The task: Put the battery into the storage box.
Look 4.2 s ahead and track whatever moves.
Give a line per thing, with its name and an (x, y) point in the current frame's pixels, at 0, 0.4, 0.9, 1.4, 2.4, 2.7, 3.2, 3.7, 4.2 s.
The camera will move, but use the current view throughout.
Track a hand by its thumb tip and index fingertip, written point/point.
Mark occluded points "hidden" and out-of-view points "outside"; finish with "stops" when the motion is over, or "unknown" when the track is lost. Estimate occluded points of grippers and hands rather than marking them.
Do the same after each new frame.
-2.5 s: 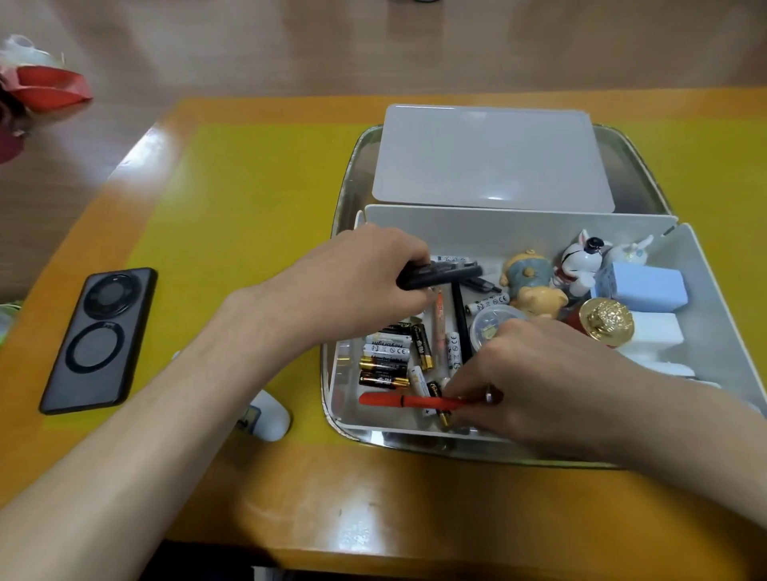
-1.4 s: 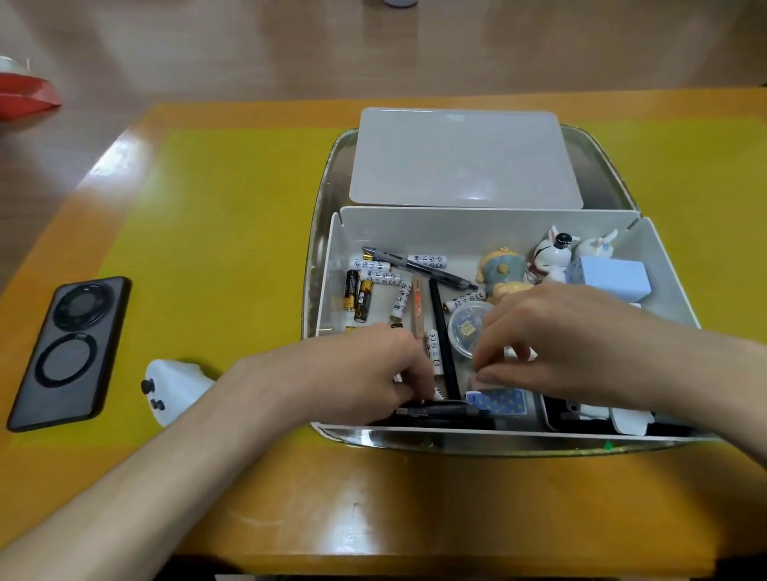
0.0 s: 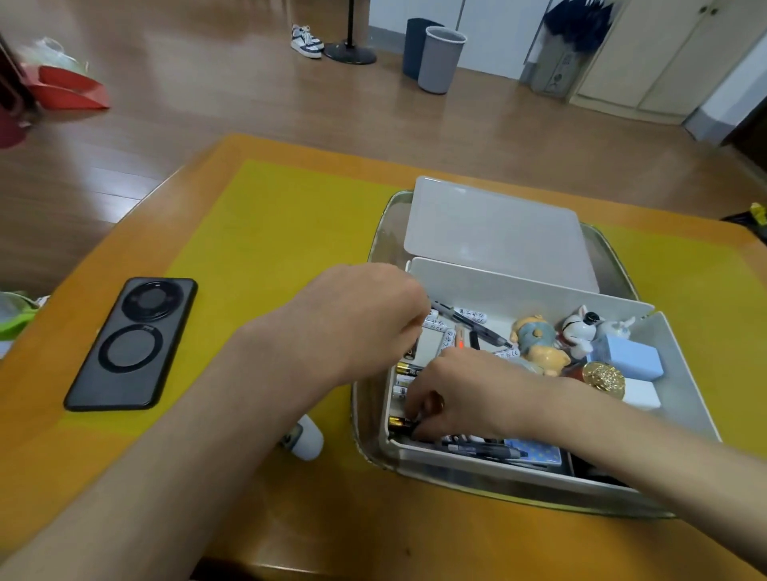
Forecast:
slim black pen: (475, 341) (475, 341) (475, 341) (475, 341) (507, 340) (570, 348) (583, 398) (560, 437) (560, 437)
pale pink pen: (460, 339) (460, 339) (460, 339) (460, 339) (460, 339) (474, 331) (494, 319) (492, 427) (483, 455)
clear and black click pen: (470, 323) (470, 323) (470, 323) (470, 323) (470, 323) (470, 323) (470, 323) (470, 323) (456, 332)
black and gold battery: (401, 425) (407, 408) (466, 317) (451, 341) stops
left hand: (419, 309)/(409, 324) (426, 305)/(410, 315) (449, 338)/(447, 342) (463, 426)/(457, 420) (462, 350)/(456, 346) (483, 348)/(460, 354) (492, 329)/(474, 334) (501, 427)/(487, 419) (496, 438)/(473, 430)
right hand: (415, 430)/(411, 418) (396, 426)/(422, 400) (470, 340)/(501, 330) (531, 346)/(524, 351) (498, 307)/(520, 318) (577, 340)/(578, 338) (589, 404)/(586, 398) (590, 377)/(563, 386) (485, 331)/(481, 324)

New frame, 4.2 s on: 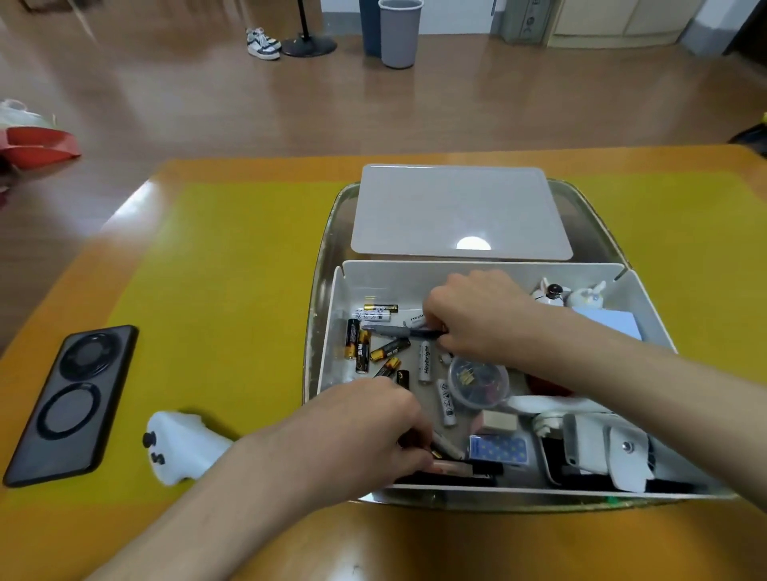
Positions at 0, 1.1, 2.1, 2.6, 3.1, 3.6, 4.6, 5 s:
pale pink pen: (443, 467) (423, 463) (423, 463) (423, 463) (423, 463) (423, 463) (423, 463) hidden
clear and black click pen: (410, 332) hidden (410, 474) stops
black and gold battery: hidden hidden (457, 291) (366, 319) (412, 345) (456, 307) (353, 319) (406, 350)
black and gold battery: hidden hidden hidden (314, 275) (345, 281) hidden hidden hidden
left hand: (445, 451)/(426, 443) (374, 427)/(396, 431) (396, 341)/(383, 339) (310, 287)/(289, 298) (334, 285)/(321, 295) (411, 297)/(400, 296) (339, 305)/(338, 304) (357, 354)/(364, 329)
right hand: (440, 325)/(436, 318) (412, 424)/(415, 416) (468, 300)/(455, 288) (375, 325)/(385, 319) (424, 352)/(438, 342) (443, 324)/(457, 307) (381, 327)/(370, 311) (445, 310)/(436, 306)

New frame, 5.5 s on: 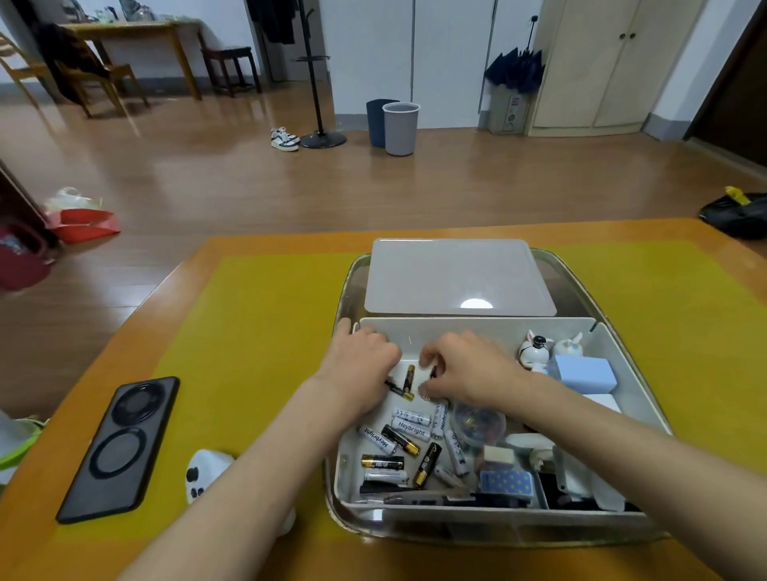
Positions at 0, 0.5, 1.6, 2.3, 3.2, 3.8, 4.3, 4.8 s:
black and gold battery: (428, 464) (428, 464) (428, 464) (428, 464) (433, 369) (409, 381) (413, 374) (413, 374)
black and gold battery: (382, 461) (382, 461) (382, 461) (382, 461) (393, 461) (396, 414) (354, 326) (382, 347)
black and gold battery: (400, 440) (400, 440) (400, 440) (400, 440) (400, 440) (400, 440) (400, 431) (481, 363)
left hand: (381, 372)/(387, 358) (373, 376)/(378, 364) (384, 366)/(390, 361) (373, 352)/(372, 354) (379, 451)/(379, 434) (393, 422)/(400, 394) (361, 338)/(367, 308) (441, 376)/(432, 362)
right hand: (417, 389)/(419, 364) (409, 393)/(420, 391) (409, 391)/(415, 374) (403, 382)/(406, 373) (432, 381)/(434, 373) (415, 388)/(414, 393) (408, 437)/(421, 431) (485, 372)/(475, 364)

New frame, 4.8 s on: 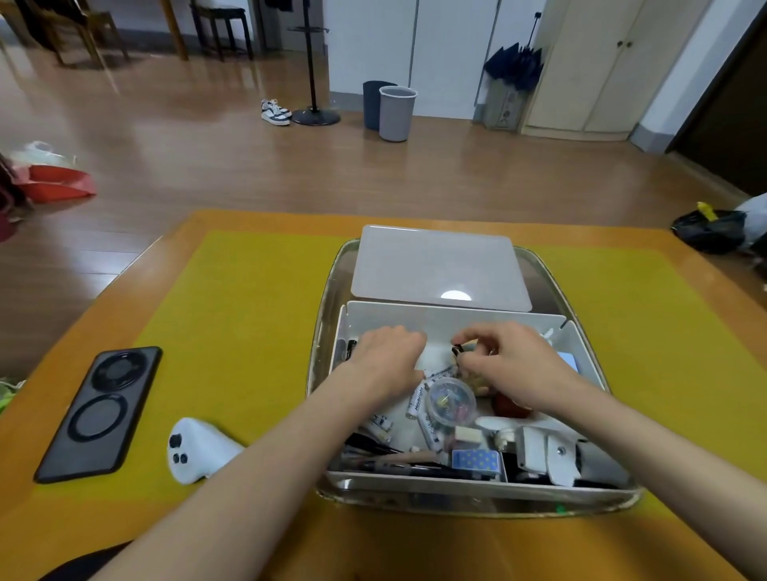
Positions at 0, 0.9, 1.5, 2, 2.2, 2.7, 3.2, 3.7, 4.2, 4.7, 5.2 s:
dark gray pen: hidden hidden hidden (408, 464) (408, 464) (386, 445) (420, 449) (423, 468) stops
slim black pen: (383, 449) hidden hidden (361, 329) (348, 325) (347, 331) (363, 326) (447, 393) (436, 439) (335, 256) (316, 253)
pale pink pen: (405, 458) (405, 458) (402, 462) (340, 327) (331, 326) (336, 332) (348, 326) (427, 396) (417, 450) (325, 265) (310, 269)
clear and black click pen: (413, 468) (413, 468) (413, 468) (413, 468) (413, 468) (380, 438) (387, 420) (407, 461) (371, 369) (333, 274) hidden
black and gold battery: (368, 330) (404, 362) stops
black and gold battery: (459, 351) (414, 364) stops
white battery: hidden hidden hidden hidden hidden hidden (370, 454) (370, 454) (370, 454) (370, 454) (430, 407)
left hand: (420, 361)/(413, 348) (393, 441)/(389, 434) (391, 450)/(385, 442) (331, 344)/(309, 363) (326, 340)/(301, 359) (329, 339)/(308, 356) (344, 336)/(322, 354) (424, 395)/(413, 403) (409, 431)/(416, 421) (327, 294)/(318, 312) (310, 288)/(295, 307)
right hand: (462, 359)/(454, 351) (417, 352)/(417, 358) (423, 413)/(414, 415) (442, 361)/(438, 370) (392, 435)/(390, 424) (368, 457)/(383, 430) (394, 444)/(390, 417) (473, 387)/(471, 384) (444, 355)/(445, 366) (385, 428)/(380, 431) (349, 454)/(357, 443)

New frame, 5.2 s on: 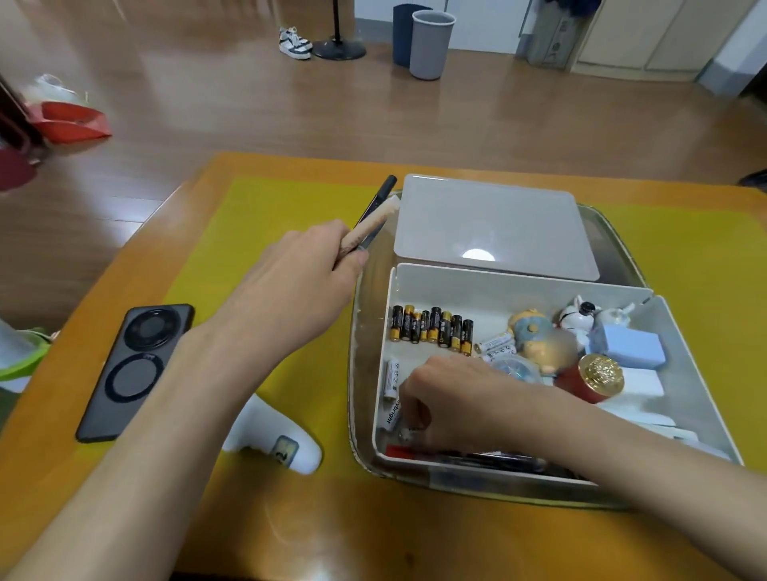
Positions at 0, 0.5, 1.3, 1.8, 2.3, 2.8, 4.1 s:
slim black pen: (374, 206) (517, 407) (465, 460) stops
pale pink pen: (368, 225) (497, 411) (485, 443) (484, 453) stops
white battery: (503, 393) (581, 344) (550, 325) (516, 319) (500, 328) (486, 336) (482, 329)
white battery: hidden hidden hidden hidden (429, 343) (430, 352) (433, 308)
left hand: (365, 248)/(348, 270) (478, 405)/(469, 413) (485, 424)/(496, 420) (495, 418)/(483, 414) (423, 335)/(416, 326) (424, 336)/(423, 334) (431, 303)/(438, 296)
right hand: (401, 432)/(407, 420) (567, 345)/(576, 343) (545, 330)/(552, 331) (511, 314)/(508, 311) (482, 323)/(475, 319) (495, 332)/(490, 328) (515, 320)/(478, 301)

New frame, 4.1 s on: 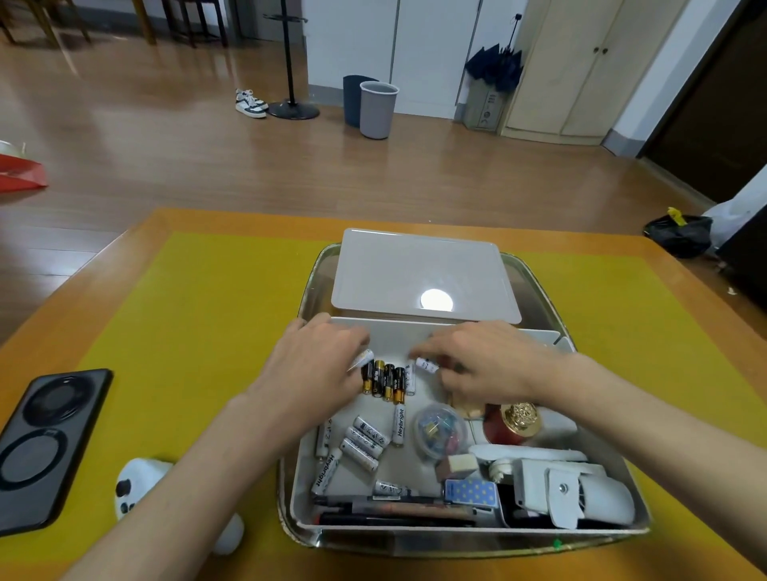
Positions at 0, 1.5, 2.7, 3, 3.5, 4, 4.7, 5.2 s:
white battery: (427, 365) (432, 386) hidden hidden hidden hidden hidden hidden
white battery: (399, 424) (399, 424) (399, 424) (399, 420) (387, 407) (358, 422) (379, 406) (375, 430)
left hand: (358, 356)/(366, 348) (405, 420)/(410, 413) (337, 369)/(352, 373) (336, 376)/(360, 377) (299, 364)/(301, 369) (314, 356)/(318, 361) (327, 434)/(335, 405) (335, 403)/(345, 390)
right hand: (439, 368)/(407, 350) (425, 388)/(414, 371) (400, 387)/(408, 371) (387, 439)/(384, 400) (385, 433)/(401, 405) (349, 434)/(358, 400) (369, 408)/(382, 391) (387, 407)/(388, 393)

